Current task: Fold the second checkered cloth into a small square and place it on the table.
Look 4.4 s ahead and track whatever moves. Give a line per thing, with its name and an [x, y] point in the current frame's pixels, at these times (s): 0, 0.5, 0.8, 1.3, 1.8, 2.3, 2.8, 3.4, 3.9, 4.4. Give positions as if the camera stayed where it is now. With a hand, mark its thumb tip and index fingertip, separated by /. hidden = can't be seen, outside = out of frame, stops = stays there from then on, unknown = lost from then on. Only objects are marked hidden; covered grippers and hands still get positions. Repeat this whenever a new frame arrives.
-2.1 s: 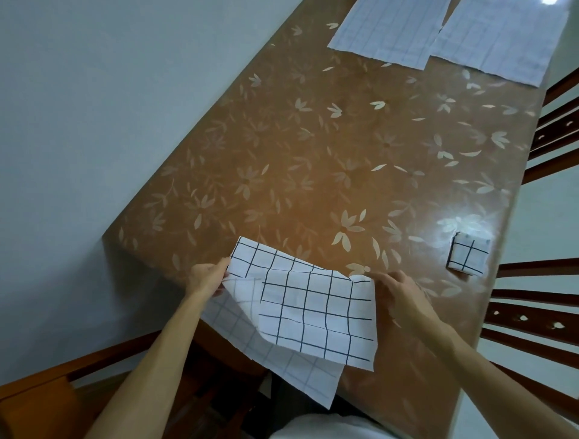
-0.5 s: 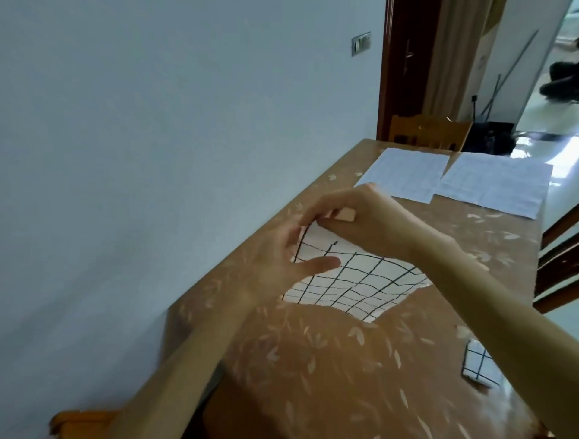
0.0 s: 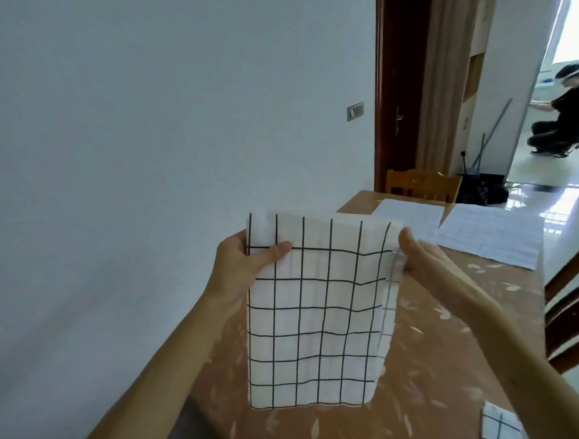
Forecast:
white cloth with black checks: [318, 310] [326, 287] [324, 276] [329, 284] [327, 300] [338, 283] [361, 284] [354, 296] [350, 286] [343, 301]
left hand: [290, 247]/[281, 235] [261, 240]/[262, 223] [263, 226]/[260, 214] [266, 235]/[273, 228] [247, 233]/[266, 239] [282, 233]/[279, 210] [285, 243]/[284, 239] [282, 238]/[286, 228] [279, 246]/[277, 240] [266, 235]/[279, 238]
right hand: [396, 228]/[365, 249] [367, 219]/[365, 234] [377, 219]/[370, 227] [385, 228]/[376, 232] [419, 239]/[400, 247] [403, 246]/[409, 199] [414, 231]/[410, 230] [416, 250]/[415, 232] [416, 251]/[408, 239] [436, 248]/[416, 253]

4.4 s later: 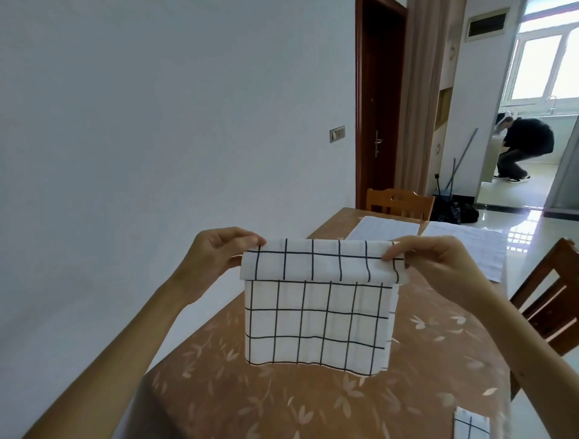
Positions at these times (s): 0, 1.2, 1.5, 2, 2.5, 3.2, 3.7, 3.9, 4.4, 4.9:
white cloth with black checks: [321, 301] [313, 301] [309, 292] [319, 301] [319, 282] [328, 297] [328, 292] [328, 285] [325, 281] [323, 277]
left hand: [252, 241]/[264, 244] [253, 232]/[246, 235] [251, 231]/[243, 231] [250, 258]/[253, 251] [253, 257]/[256, 238] [272, 276]/[274, 276] [263, 288]/[265, 268] [250, 264]/[254, 270] [265, 272]/[263, 248] [258, 257]/[262, 253]
right hand: [403, 253]/[384, 257] [372, 275]/[366, 245] [365, 262]/[362, 254] [386, 259]/[376, 243] [402, 237]/[379, 245] [367, 262]/[368, 251] [384, 271]/[376, 263] [396, 265]/[383, 269] [372, 277]/[371, 241] [378, 265]/[369, 257]

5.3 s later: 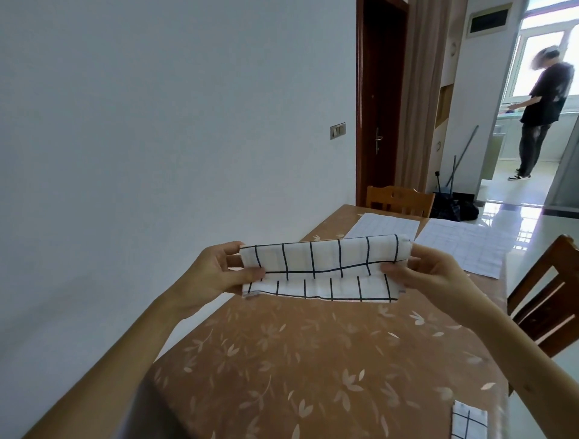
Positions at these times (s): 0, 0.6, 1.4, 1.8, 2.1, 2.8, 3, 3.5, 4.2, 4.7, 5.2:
white cloth with black checks: [324, 269] [328, 280] [339, 282] [345, 298] [339, 320] [328, 294] [332, 306] [313, 303] [241, 303] [243, 356] [245, 361]
left hand: [263, 275]/[265, 258] [240, 224]/[292, 283] [335, 280]/[338, 274] [314, 279]/[328, 272] [314, 283]/[322, 284] [318, 294]/[318, 278] [315, 291]/[322, 284] [308, 312]/[293, 292] [258, 331]/[250, 325] [259, 389]/[258, 382] [246, 406]/[252, 398]
right hand: [388, 269]/[380, 255] [390, 276]/[394, 279] [349, 287]/[338, 279] [361, 284]/[343, 279] [361, 278]/[347, 291] [347, 295]/[334, 279] [351, 292]/[334, 287] [334, 302]/[321, 294] [272, 339]/[275, 329] [267, 406]/[277, 400] outside/[274, 418]

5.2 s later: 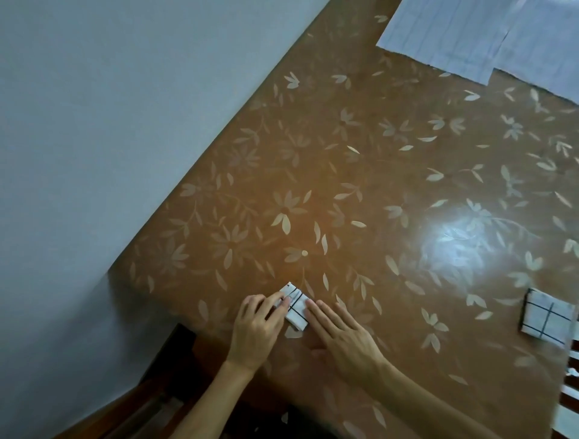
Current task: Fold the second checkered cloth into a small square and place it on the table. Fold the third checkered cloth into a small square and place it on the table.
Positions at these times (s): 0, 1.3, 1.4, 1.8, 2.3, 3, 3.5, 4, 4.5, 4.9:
white cloth with black checks: [295, 306] [306, 294] stops
left hand: [279, 312]/[284, 299] outside outside outside outside outside outside outside outside outside
right hand: [314, 349]/[313, 314] outside outside outside outside outside outside outside outside outside

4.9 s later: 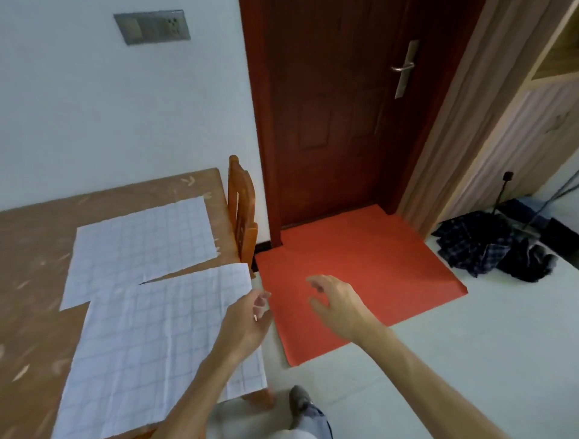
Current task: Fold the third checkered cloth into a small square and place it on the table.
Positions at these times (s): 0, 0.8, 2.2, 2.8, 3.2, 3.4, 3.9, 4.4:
white cloth with black checks: [158, 348] [158, 348] [149, 328] [101, 303] [37, 274] [38, 248] [35, 245] outside
left hand: [275, 307]/[272, 295] [135, 314]/[127, 310] [62, 343]/[55, 346] outside outside outside outside outside
right hand: [311, 298]/[306, 279] [134, 278]/[127, 277] [94, 306]/[79, 290] [26, 260]/[36, 239] outside outside outside outside

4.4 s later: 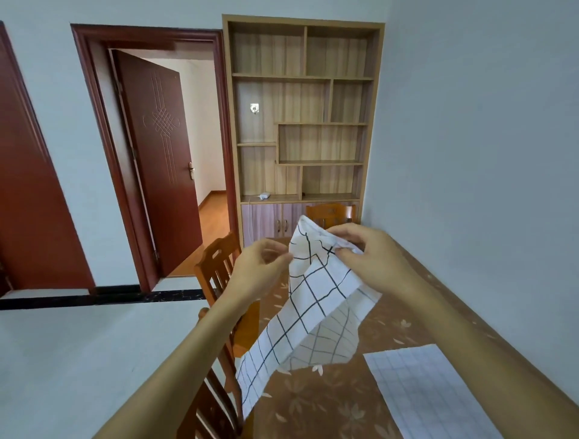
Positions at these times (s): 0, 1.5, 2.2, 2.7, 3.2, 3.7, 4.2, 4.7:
white cloth with black checks: [308, 308] [348, 287] [336, 307] [331, 325] [319, 316] [332, 302] [336, 306] [319, 312]
left hand: [292, 249]/[288, 246] [255, 312]/[256, 321] [328, 278]/[310, 254] [316, 261]/[314, 244] [304, 237]/[293, 225] [294, 244]/[296, 235] [288, 260]/[294, 246] [269, 240]/[286, 244]
right hand: [338, 247]/[323, 234] [409, 193]/[409, 203] [330, 239]/[340, 233] [357, 249]/[360, 251] [351, 244]/[348, 241] [362, 225]/[352, 232] [355, 250]/[355, 240] [377, 254]/[359, 263]

